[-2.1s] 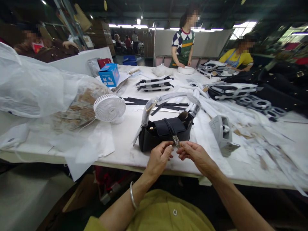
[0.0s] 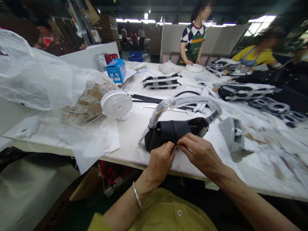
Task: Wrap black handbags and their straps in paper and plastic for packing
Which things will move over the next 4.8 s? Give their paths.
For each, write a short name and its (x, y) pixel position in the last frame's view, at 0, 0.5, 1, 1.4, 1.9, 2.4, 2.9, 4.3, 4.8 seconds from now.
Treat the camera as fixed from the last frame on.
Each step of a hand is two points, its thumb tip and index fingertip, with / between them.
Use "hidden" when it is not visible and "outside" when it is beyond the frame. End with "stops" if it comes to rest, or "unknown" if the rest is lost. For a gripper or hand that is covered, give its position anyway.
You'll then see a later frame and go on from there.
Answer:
left hand: (172, 149)/(174, 151) (172, 148)/(174, 152) (172, 148)/(174, 151) (176, 146)/(177, 146) (178, 147)/(179, 145) (174, 147)/(177, 147) (175, 147)/(179, 146) (179, 137)/(183, 142) (180, 134)/(183, 143)
right hand: (179, 144)/(178, 147) (181, 144)/(181, 147) (182, 143)/(182, 148) (182, 146)/(183, 152) (179, 141)/(179, 141) (179, 141)/(182, 145) (180, 139)/(180, 142) (184, 139)/(183, 147) (188, 141)/(183, 143)

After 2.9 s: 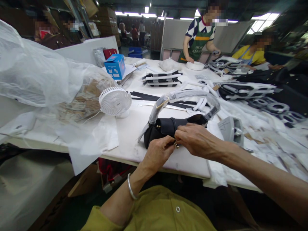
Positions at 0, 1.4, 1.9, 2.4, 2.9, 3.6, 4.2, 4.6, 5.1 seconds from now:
left hand: (175, 146)/(178, 145) (180, 137)/(183, 141) (181, 133)/(183, 142) (181, 135)/(182, 142) (181, 138)/(181, 143) (178, 142)/(179, 147) (181, 143)/(183, 145) stops
right hand: (180, 138)/(180, 141) (184, 139)/(184, 147) (188, 140)/(183, 142) (195, 141)/(187, 142) (191, 138)/(186, 141) (186, 141)/(185, 137) (192, 139)/(191, 138) (182, 141)/(181, 142) (187, 140)/(187, 145)

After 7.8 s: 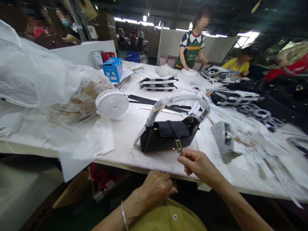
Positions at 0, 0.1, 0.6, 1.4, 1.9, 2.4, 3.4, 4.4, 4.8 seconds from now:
left hand: (176, 191)/(168, 187) (166, 188)/(165, 185) (140, 157)/(136, 147) (151, 131)/(145, 125) (176, 160)/(166, 150) (169, 159)/(161, 146) (161, 156)/(170, 148) (142, 142)/(149, 135) (160, 147)/(162, 135)
right hand: (178, 157)/(180, 162) (180, 159)/(179, 159) (191, 147)/(194, 132) (187, 134)/(190, 129) (174, 144)/(173, 148) (173, 137)/(169, 136) (182, 154)/(171, 145) (157, 152)/(160, 134) (160, 163)/(162, 138)

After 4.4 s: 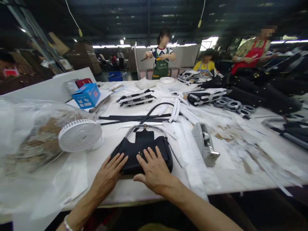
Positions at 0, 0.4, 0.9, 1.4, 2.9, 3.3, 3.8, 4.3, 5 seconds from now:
white foam tube: (177, 110) (177, 110) (177, 110) (177, 110) (178, 96) (143, 191) (150, 177) stops
left hand: (120, 170)/(128, 158) (140, 171)/(141, 155) (141, 167)/(143, 155) (149, 176)/(151, 161) (143, 174)/(149, 162) (136, 175)/(150, 162) (144, 175)/(150, 159) (142, 166)/(146, 155) (142, 169)/(149, 159)
right hand: (133, 181)/(137, 156) (140, 192)/(140, 160) (142, 163)/(143, 143) (153, 161)/(150, 149) (177, 104)/(179, 103) (180, 191)/(173, 183) (161, 171)/(159, 170) (168, 173)/(163, 171) outside/(295, 230)

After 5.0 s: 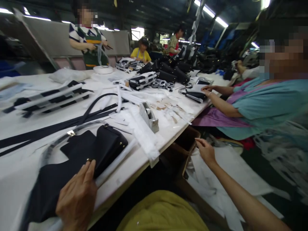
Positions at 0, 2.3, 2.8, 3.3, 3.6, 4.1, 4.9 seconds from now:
black handbag with wrapped handle: (79, 166) (80, 167) (75, 173) (77, 172) (80, 171) (79, 167) (76, 168)
white tissue paper sheet: hidden hidden (82, 166) (77, 168) (78, 174) (78, 164) (78, 160)
left hand: (90, 178)/(93, 161) (94, 178)/(92, 167) (90, 183)/(94, 174) (88, 185)/(93, 173) (88, 188)/(96, 180) (92, 182)/(90, 168) (86, 186)/(81, 178)

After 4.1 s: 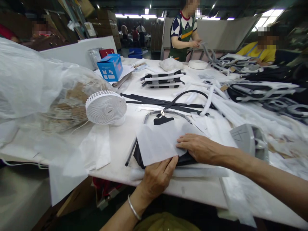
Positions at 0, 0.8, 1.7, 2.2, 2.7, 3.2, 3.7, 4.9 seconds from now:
white foam tube: (179, 173) (179, 173) (179, 173) hidden hidden hidden hidden (230, 184)
white tissue paper sheet: (166, 142) (171, 141) (172, 141) (173, 142) (171, 142) (171, 141) stops
left hand: (170, 167)/(177, 157) (170, 168)/(173, 160) (172, 167)/(173, 161) (171, 165)/(174, 158) (171, 166)/(174, 163) (168, 155)/(170, 152) (168, 155)/(170, 152) (167, 154)/(175, 152)
right hand: (186, 148)/(175, 147) (182, 157)/(171, 151) (176, 168)/(169, 148) (182, 165)/(174, 147) (183, 165)/(171, 148) (183, 168)/(170, 148) (182, 166)/(172, 147) (241, 205)/(229, 185)

